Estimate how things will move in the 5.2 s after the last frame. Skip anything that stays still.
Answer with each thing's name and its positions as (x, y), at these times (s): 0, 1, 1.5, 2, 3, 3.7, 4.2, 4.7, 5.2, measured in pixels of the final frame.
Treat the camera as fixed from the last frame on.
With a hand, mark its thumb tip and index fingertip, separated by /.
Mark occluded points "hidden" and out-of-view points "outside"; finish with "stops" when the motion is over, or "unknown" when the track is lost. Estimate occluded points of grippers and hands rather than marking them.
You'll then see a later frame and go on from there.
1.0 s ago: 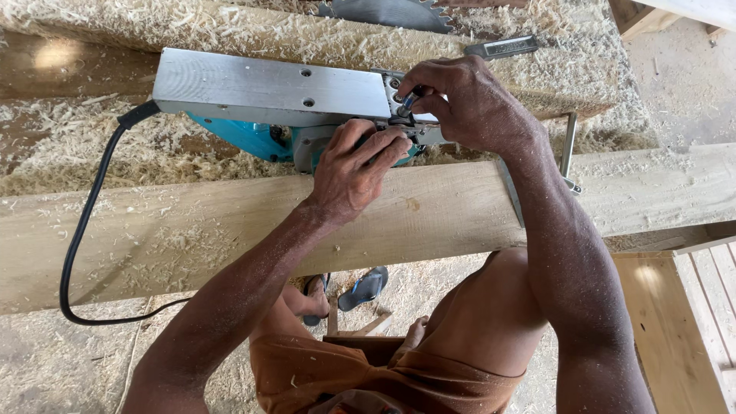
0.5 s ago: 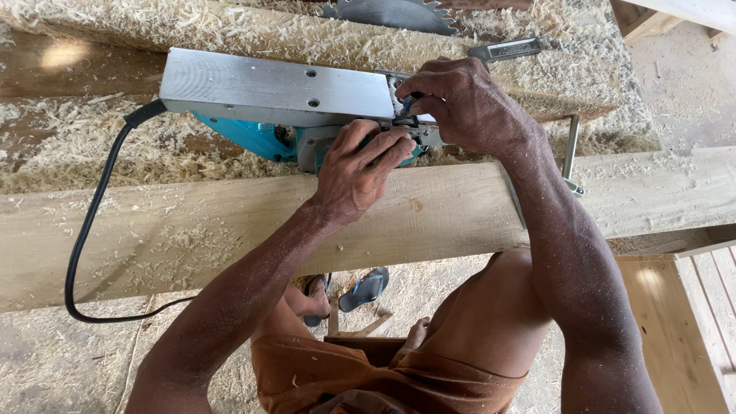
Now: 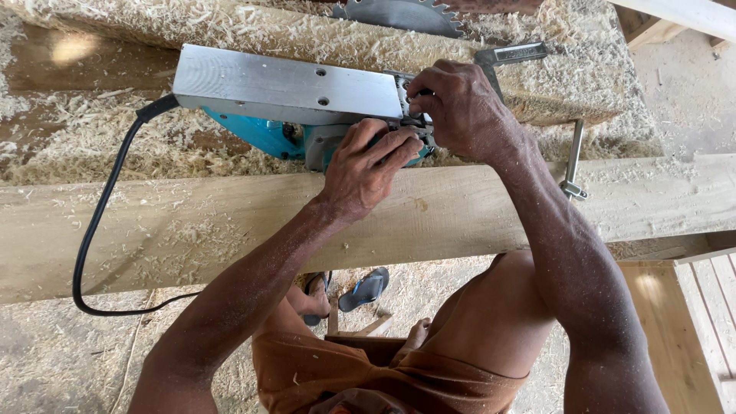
small chrome socket: (414, 101) (407, 77) (409, 83) (409, 84) (411, 86) (418, 72) (426, 53) hidden hidden
metal sliding T-handle wrench: (574, 156) (574, 156) (574, 156) (574, 156) (577, 174) (493, 4) outside outside outside
left hand: (396, 155)/(417, 140) (395, 154)/(416, 140) (400, 153)/(416, 141) (397, 99)/(413, 72) (413, 100)/(414, 81) (428, 90)/(424, 66) (427, 74)/(423, 63) (417, 72)/(422, 61) (417, 62)/(424, 46)
right hand: (418, 98)/(419, 100) (410, 66)/(405, 66) (412, 72)/(412, 69) (408, 80)/(415, 71) (554, 196)/(565, 198) (506, 67)/(501, 62) (442, 40)/(442, 25) (434, 25)/(435, 8) (433, 18)/(430, 3)

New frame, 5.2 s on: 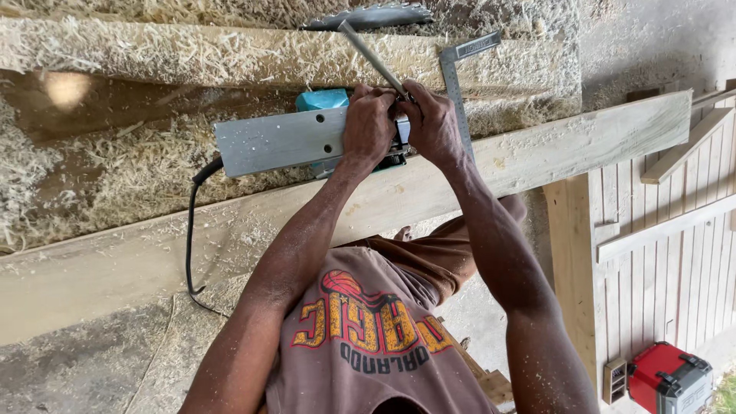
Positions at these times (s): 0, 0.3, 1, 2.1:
metal sliding T-handle wrench: (376, 64) (374, 62) (393, 55) (374, 99)
left hand: (392, 109)/(397, 97) (386, 110)/(394, 101) (415, 43)/(399, 63) (392, 109)/(393, 102)
right hand: (404, 98)/(402, 85) (400, 98)/(398, 85) (396, 90)/(399, 88) (401, 122)/(403, 116)

